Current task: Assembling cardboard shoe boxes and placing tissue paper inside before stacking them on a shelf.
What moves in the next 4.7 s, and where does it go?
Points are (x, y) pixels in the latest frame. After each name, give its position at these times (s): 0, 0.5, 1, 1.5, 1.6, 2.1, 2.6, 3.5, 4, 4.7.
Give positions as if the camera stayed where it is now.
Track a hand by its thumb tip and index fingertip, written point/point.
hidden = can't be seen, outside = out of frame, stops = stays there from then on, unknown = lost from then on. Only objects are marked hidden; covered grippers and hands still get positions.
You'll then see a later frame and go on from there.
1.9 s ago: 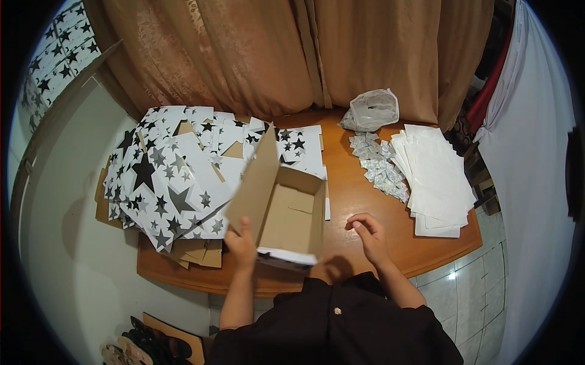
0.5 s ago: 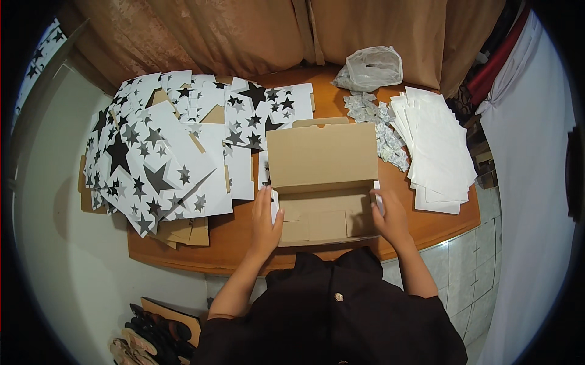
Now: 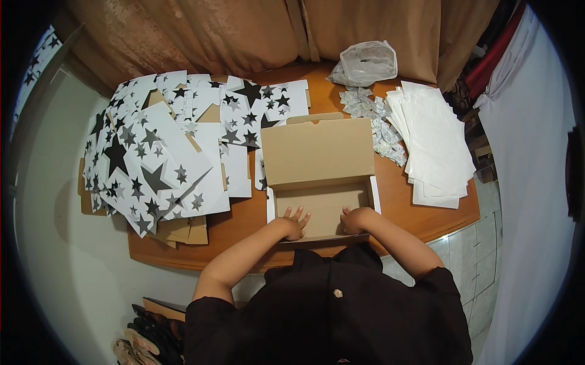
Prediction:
star-patterned cardboard shoe box: (321, 185) (321, 184) (323, 183) (323, 175) (319, 162) stops
white tissue paper sheet: (439, 135) (439, 135) (439, 135) (439, 135) (439, 135) (441, 138) (454, 153) (317, 189) (293, 197) (337, 182)
left hand: (302, 233)/(309, 215) (289, 247)/(288, 237) (290, 241)/(289, 236) (280, 232)/(281, 221) (278, 222)/(276, 212) (293, 213)/(288, 203) (359, 195)/(357, 187) (279, 188)/(277, 190) (291, 183)/(286, 186) (289, 190)/(289, 181)
right hand: (346, 228)/(345, 216) (362, 241)/(363, 234) (356, 235)/(359, 233) (383, 218)/(385, 210) (403, 204)/(405, 197) (416, 177)/(417, 168) (430, 164)/(429, 157) (351, 216)/(356, 197) (303, 195)/(311, 164) (370, 175)/(366, 173)

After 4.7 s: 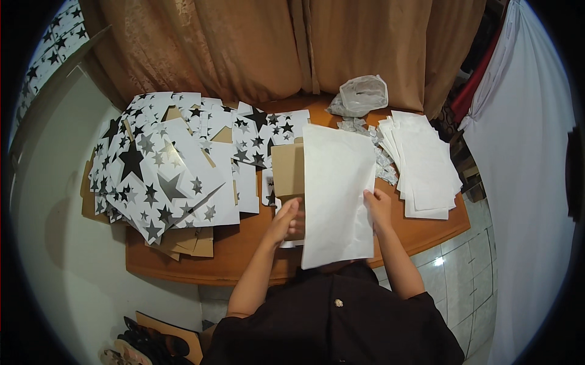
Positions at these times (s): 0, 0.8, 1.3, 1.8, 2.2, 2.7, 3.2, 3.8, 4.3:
star-patterned cardboard shoe box: (290, 187) (290, 187) (290, 187) (290, 187) (290, 187) (290, 187) (290, 187) (324, 182) (325, 185)
white tissue paper sheet: (338, 196) (329, 212) (330, 210) (329, 219) (329, 216) (328, 219) (327, 220) (326, 213) (325, 211)
small silica gel packet: hidden hidden hidden hidden hidden hidden (393, 176) (391, 181) (363, 194)
left hand: (296, 204)/(293, 199) (331, 224)/(343, 212) (336, 231)/(346, 220) (332, 233)/(340, 224) (324, 233)/(331, 230) (318, 225)/(328, 220) (314, 227)/(309, 221) (309, 248)/(313, 235) (306, 218)/(305, 213)
right hand: (366, 191)/(362, 191) (359, 209)/(366, 193) (356, 215)/(357, 204) (368, 210)/(370, 199) (383, 189)/(384, 182) (387, 185)/(386, 182) (397, 176)/(396, 176) (393, 181)/(386, 187) (368, 193)/(364, 186)

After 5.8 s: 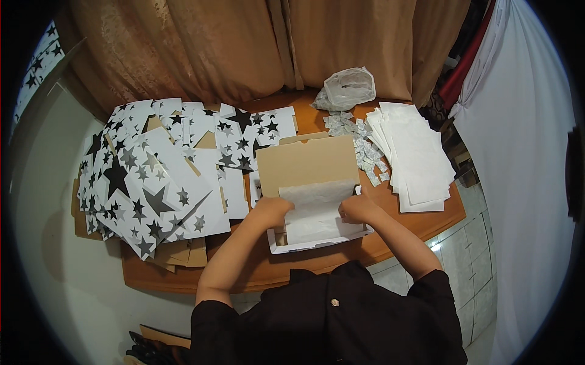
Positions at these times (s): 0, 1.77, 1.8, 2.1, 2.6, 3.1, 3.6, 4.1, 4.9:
star-patterned cardboard shoe box: (312, 185) (312, 185) (312, 185) (313, 198) (312, 195) (317, 218) (308, 221) (301, 223) (305, 226)
white tissue paper sheet: (318, 212) (315, 233) (314, 233) (318, 229) (318, 229) hidden hidden hidden hidden
left hand: (282, 227)/(291, 209) (301, 241)/(308, 224) (300, 244)/(309, 225) (281, 221)/(269, 196) (268, 213)/(260, 206) (274, 206)/(275, 198) (274, 250)/(254, 241) (300, 255)/(302, 250) (290, 253)/(287, 243)
right hand: (345, 224)/(347, 219) (323, 219)/(320, 214) (322, 221)/(319, 215) (347, 207)/(345, 198) (362, 208)/(361, 196) (367, 206)/(372, 194) (340, 237)/(356, 208) (334, 242)/(343, 223) (341, 242)/(338, 231)

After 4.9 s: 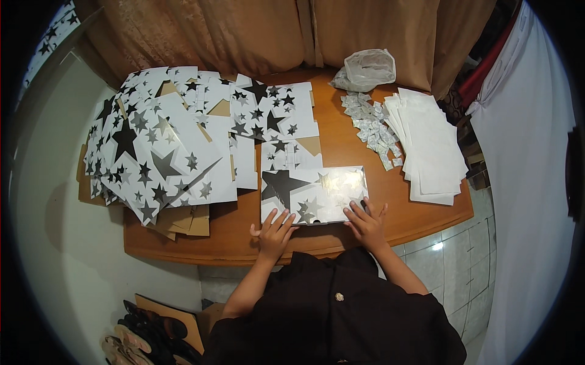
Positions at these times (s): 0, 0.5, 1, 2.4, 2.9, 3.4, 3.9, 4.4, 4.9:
star-patterned cardboard shoe box: (314, 196) (318, 194) (319, 194) (319, 191) (318, 193) (304, 212) (279, 214) (141, 143) hidden
left hand: (295, 229)/(293, 218) (301, 227)/(299, 219) (313, 226)/(301, 218) (313, 223)/(305, 216) (322, 243)/(317, 232) (321, 253)/(289, 239) (292, 272)/(259, 256) (148, 263)/(118, 224) unknown
right hand: (347, 223)/(346, 211) (331, 232)/(326, 222) (329, 230)/(325, 223) (332, 221)/(333, 214) (365, 171)/(360, 161) (363, 229)/(352, 212) (351, 269)/(359, 185) (230, 274)/(274, 114) unknown

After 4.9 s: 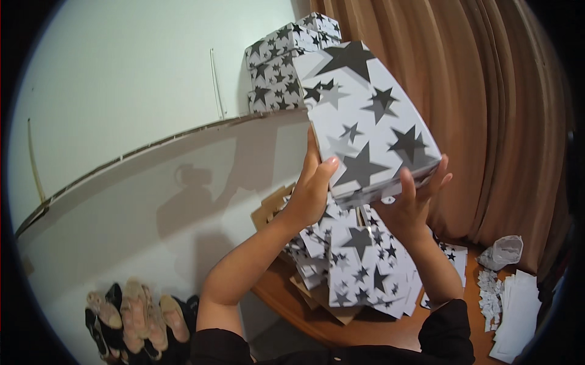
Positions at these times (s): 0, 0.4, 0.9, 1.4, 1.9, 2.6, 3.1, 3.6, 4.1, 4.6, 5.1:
star-patterned cardboard shoe box: (366, 123) (323, 39) (282, 8) (279, 18) (274, 20) (261, 27) (272, 38) hidden hidden hidden hidden
left hand: (333, 158)/(320, 121) (315, 124)/(311, 100) (329, 128)/(320, 106) (326, 133)/(322, 109) (326, 134)/(324, 110) (325, 133)/(322, 110) (334, 143)/(340, 130) (359, 265)/(364, 255) (406, 325)/(412, 319) (449, 323)/(452, 304) (450, 314)/(452, 303)
right hand: (375, 188)/(403, 171) (370, 68)/(399, 32) (327, 13)/outside (317, 12)/outside (308, 11)/(332, 7) (289, 13)/(294, 10) (352, 36)/(351, 31) (418, 272)/(426, 264) (430, 331)/(435, 326) (459, 337)/(462, 332) (461, 333)/(463, 329)

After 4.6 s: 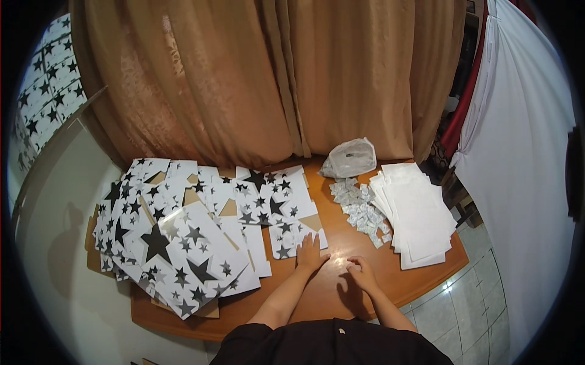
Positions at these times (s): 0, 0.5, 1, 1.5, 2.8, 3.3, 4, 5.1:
star-patterned cardboard shoe box: (282, 208) (279, 207) (277, 206) (278, 247) (330, 273) (327, 287) (329, 281) (341, 283)
left hand: (328, 256)/(316, 235) (321, 247)/(313, 236) (252, 238)/(256, 238) (203, 245)/(217, 239) (260, 290)/(264, 280) (262, 276)/(281, 272) (263, 253)/(262, 251) (284, 287)/(274, 278)
right hand: (348, 269)/(349, 261) (349, 263)/(349, 257) (351, 263)/(351, 256) (360, 255)/(374, 236) (397, 295)/(392, 293) (405, 287)/(390, 280) (368, 256)/(366, 258) (413, 268)/(414, 263)

